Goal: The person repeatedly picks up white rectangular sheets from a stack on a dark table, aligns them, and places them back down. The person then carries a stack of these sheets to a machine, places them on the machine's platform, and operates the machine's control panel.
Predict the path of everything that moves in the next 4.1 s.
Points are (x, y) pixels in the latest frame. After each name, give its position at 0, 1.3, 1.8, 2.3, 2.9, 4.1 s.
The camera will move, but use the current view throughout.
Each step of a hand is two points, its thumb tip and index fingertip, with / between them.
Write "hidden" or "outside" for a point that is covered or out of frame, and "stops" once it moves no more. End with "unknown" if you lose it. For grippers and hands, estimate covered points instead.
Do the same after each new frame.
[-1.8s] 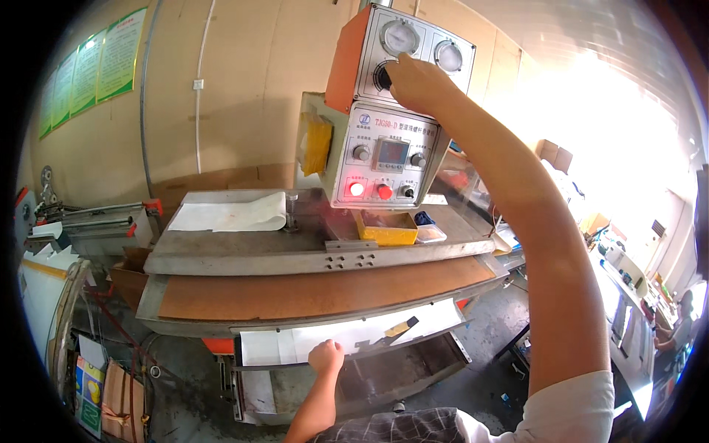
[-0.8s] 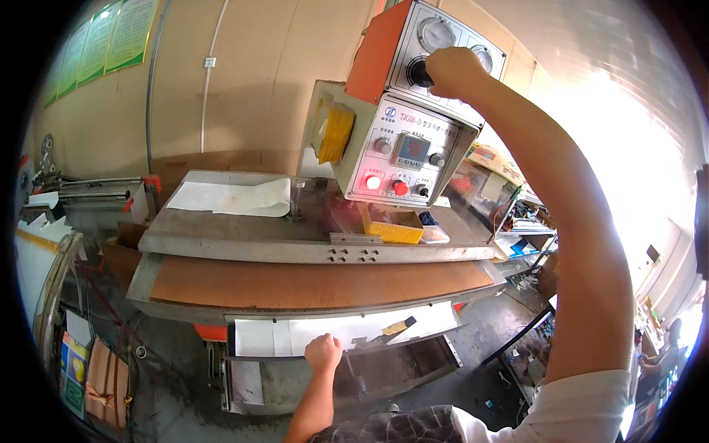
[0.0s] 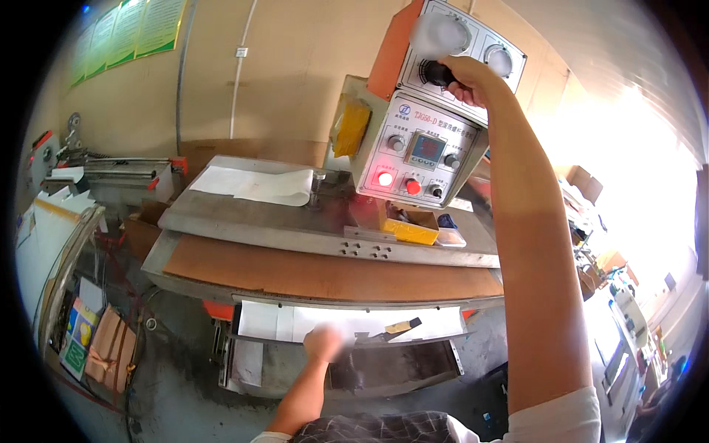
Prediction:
long thin dark strip: hidden (41, 281) (41, 281) (48, 268) (73, 225) hidden
left hand: (337, 333)/(331, 336) outside (60, 340)/(58, 339) (42, 304)/(40, 304) (71, 226)/(75, 228) (56, 267)/(53, 270)
right hand: (442, 65)/(442, 85) (300, 400)/(305, 401) (242, 396)/(247, 398) (151, 344)/(158, 345) (81, 262)/(81, 264) (200, 282)/(199, 286)

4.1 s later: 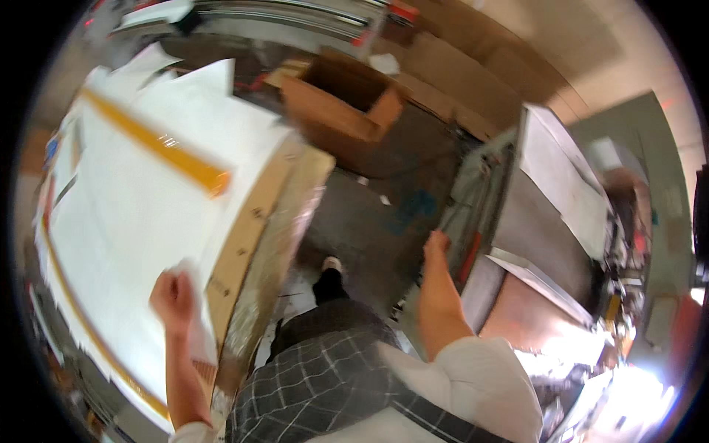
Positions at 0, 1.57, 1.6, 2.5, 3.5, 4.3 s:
left hand: (178, 275)/(175, 291) (385, 411)/(389, 404) (401, 408)/(404, 401) (532, 401)/(531, 398) (625, 396)/(621, 400) (608, 334)/(607, 335)
right hand: (437, 229)/(434, 234) (395, 440)/(393, 440) (395, 441)/(394, 442) (435, 437)/(427, 439) (574, 394)/(573, 397) (579, 391)/(576, 396)

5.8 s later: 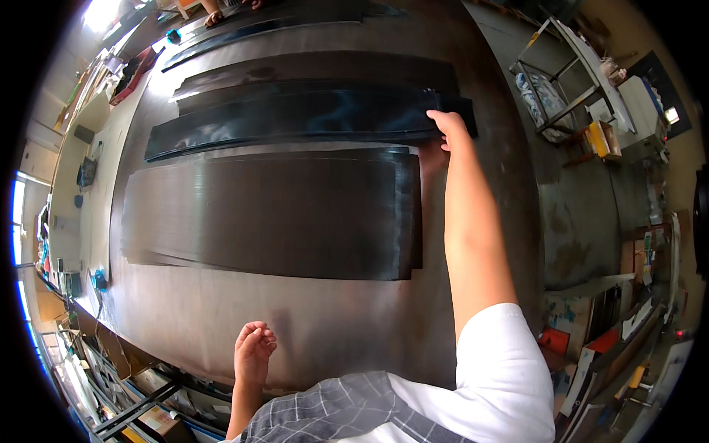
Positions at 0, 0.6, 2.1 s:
stack of long glossy blue-black sheets: (305, 119) (263, 111) (265, 310)
left hand: (257, 329)/(261, 325) (257, 203)/(282, 202) (165, 335)/(163, 320)
right hand: (427, 113)/(435, 120) (376, 22)/(374, 26) (425, 309)/(439, 313)

